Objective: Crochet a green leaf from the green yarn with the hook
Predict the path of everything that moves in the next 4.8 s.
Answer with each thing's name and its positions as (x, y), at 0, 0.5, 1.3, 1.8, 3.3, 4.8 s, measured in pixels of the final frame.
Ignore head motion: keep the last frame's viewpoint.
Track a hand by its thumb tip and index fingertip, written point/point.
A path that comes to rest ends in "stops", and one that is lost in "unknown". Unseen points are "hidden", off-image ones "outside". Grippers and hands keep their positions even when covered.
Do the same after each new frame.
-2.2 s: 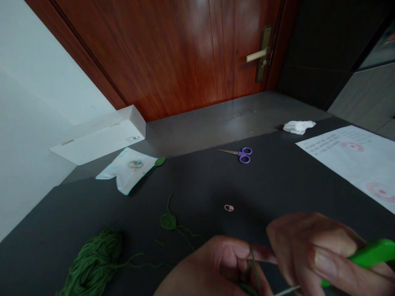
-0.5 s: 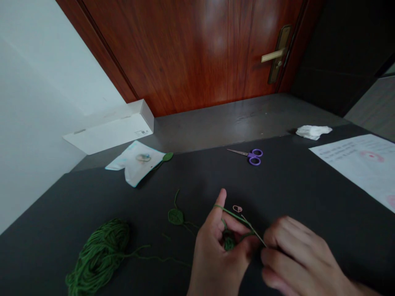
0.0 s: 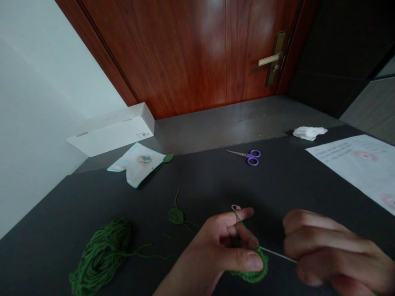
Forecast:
green-handled crochet hook: (327, 271) (331, 228) (306, 228) (318, 221) (313, 272) (304, 278)
green crochet leaf in progress: (254, 266) (257, 280) (248, 241) (249, 239) (259, 258) (258, 277)
left hand: (270, 272)/(255, 211) outside/(285, 241) (256, 235)/(238, 196) (262, 240)/(237, 197) (273, 259)/(257, 211) outside/(292, 255)
right hand: outside (296, 213)/(303, 262) (278, 210)/(271, 242) (284, 204)/(289, 246) outside outside

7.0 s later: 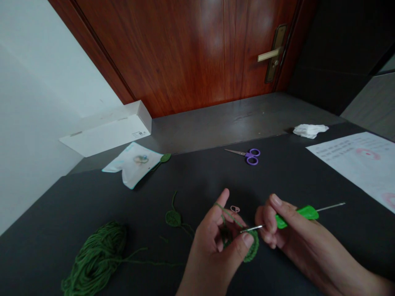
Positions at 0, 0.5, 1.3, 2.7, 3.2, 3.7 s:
green-handled crochet hook: (296, 217) (300, 214) (305, 222) (315, 277) (322, 232) (304, 217)
green crochet leaf in progress: (249, 246) (248, 245) (251, 244) (263, 286) (257, 259) (259, 254)
left hand: (253, 232)/(230, 192) (247, 229)/(228, 191) (252, 234)/(225, 191) outside/(265, 220) (267, 260)/(248, 204) (263, 255)/(237, 199)
right hand: (268, 197)/(273, 236) (271, 194)/(279, 234) (273, 201)/(271, 242) (351, 289)/outside (290, 211)/(288, 254) (277, 198)/(290, 244)

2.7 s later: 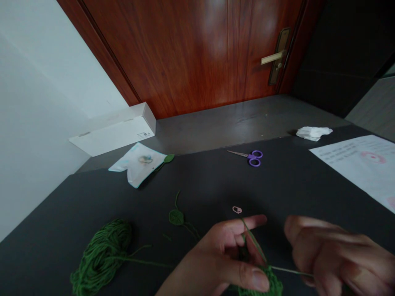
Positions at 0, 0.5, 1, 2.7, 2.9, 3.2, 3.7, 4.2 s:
green-handled crochet hook: (315, 275) (322, 232) (305, 218) hidden (303, 267) (301, 215) (327, 228) (307, 290)
green crochet leaf in progress: (264, 284) (258, 258) (260, 254) (257, 264) (261, 264) (260, 267) (260, 281) (263, 278)
left hand: outside/(266, 221) (268, 259)/(249, 204) (265, 254)/(239, 200) (270, 264)/(253, 213) (273, 260)/(251, 208) (269, 259)/(257, 210) (272, 282)/(272, 227) outside/(285, 279)
right hand: (350, 288)/outside (291, 211)/(289, 253) (279, 198)/(291, 244) unknown

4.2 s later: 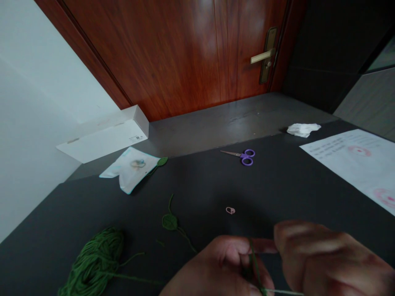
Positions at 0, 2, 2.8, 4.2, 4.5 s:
green-handled crochet hook: (293, 293) (340, 250) (325, 239) (304, 219) (299, 226)
green crochet leaf in progress: (254, 281) (250, 282) (247, 278) (248, 269) (249, 259)
left hand: outside/(276, 280) outside/(294, 281) outside/(287, 276) (256, 255)/(250, 214) (256, 250)/(242, 205)
right hand: outside (298, 238)/outside (281, 220)/outside (270, 201)/(282, 249) (269, 206)/(272, 251)

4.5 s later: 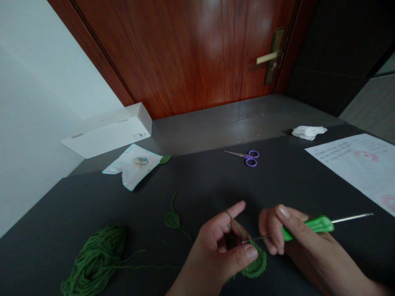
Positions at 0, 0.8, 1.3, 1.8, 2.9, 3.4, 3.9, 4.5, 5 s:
green-handled crochet hook: (307, 229) (270, 261) (357, 269) (324, 237) (291, 264) (282, 271) (300, 281) (298, 277) (346, 250)
green crochet leaf in progress: (253, 260) (249, 284) (266, 287) (257, 260) (252, 251) (250, 243) (261, 275) (260, 279) (256, 274)
left hand: (261, 251)/(246, 206) (271, 268)/(250, 214) outside/(265, 227) (263, 253)/(244, 206) (254, 248)/(246, 240) (255, 248)/(248, 223) (271, 282)/(254, 215) (272, 282)/(258, 222) (265, 269)/(258, 220)
right hand: (275, 208)/(278, 253) outside/(273, 290) (329, 255)/outside (288, 216)/(284, 254) (305, 280)/(289, 290) (263, 257)/(267, 284) outside (321, 282)/outside (296, 232)/(299, 279)

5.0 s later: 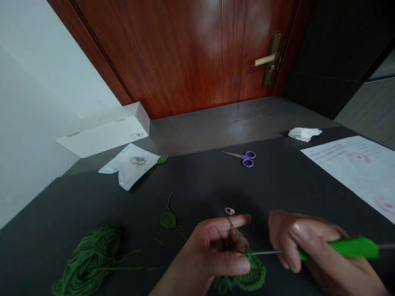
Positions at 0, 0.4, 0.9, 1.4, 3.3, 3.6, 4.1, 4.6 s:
green-handled crochet hook: (336, 249) (343, 253) (289, 220) (331, 257) (295, 227) (340, 257) (352, 265) (365, 275)
green crochet leaf in progress: (249, 274) (253, 275) (251, 261) (252, 285) (258, 282) (257, 286) (241, 278) (240, 277)
left hand: (259, 268)/(253, 220) (262, 271)/(254, 214) (257, 256)/(251, 212) outside/(275, 251) outside/(263, 234) outside/(265, 241) outside/(275, 264) outside
right hand: (289, 232)/(292, 278) (294, 227)/(297, 279) (265, 206)/(278, 242) (287, 240)/(286, 293) (259, 210)/(275, 257) (293, 239)/outside unknown

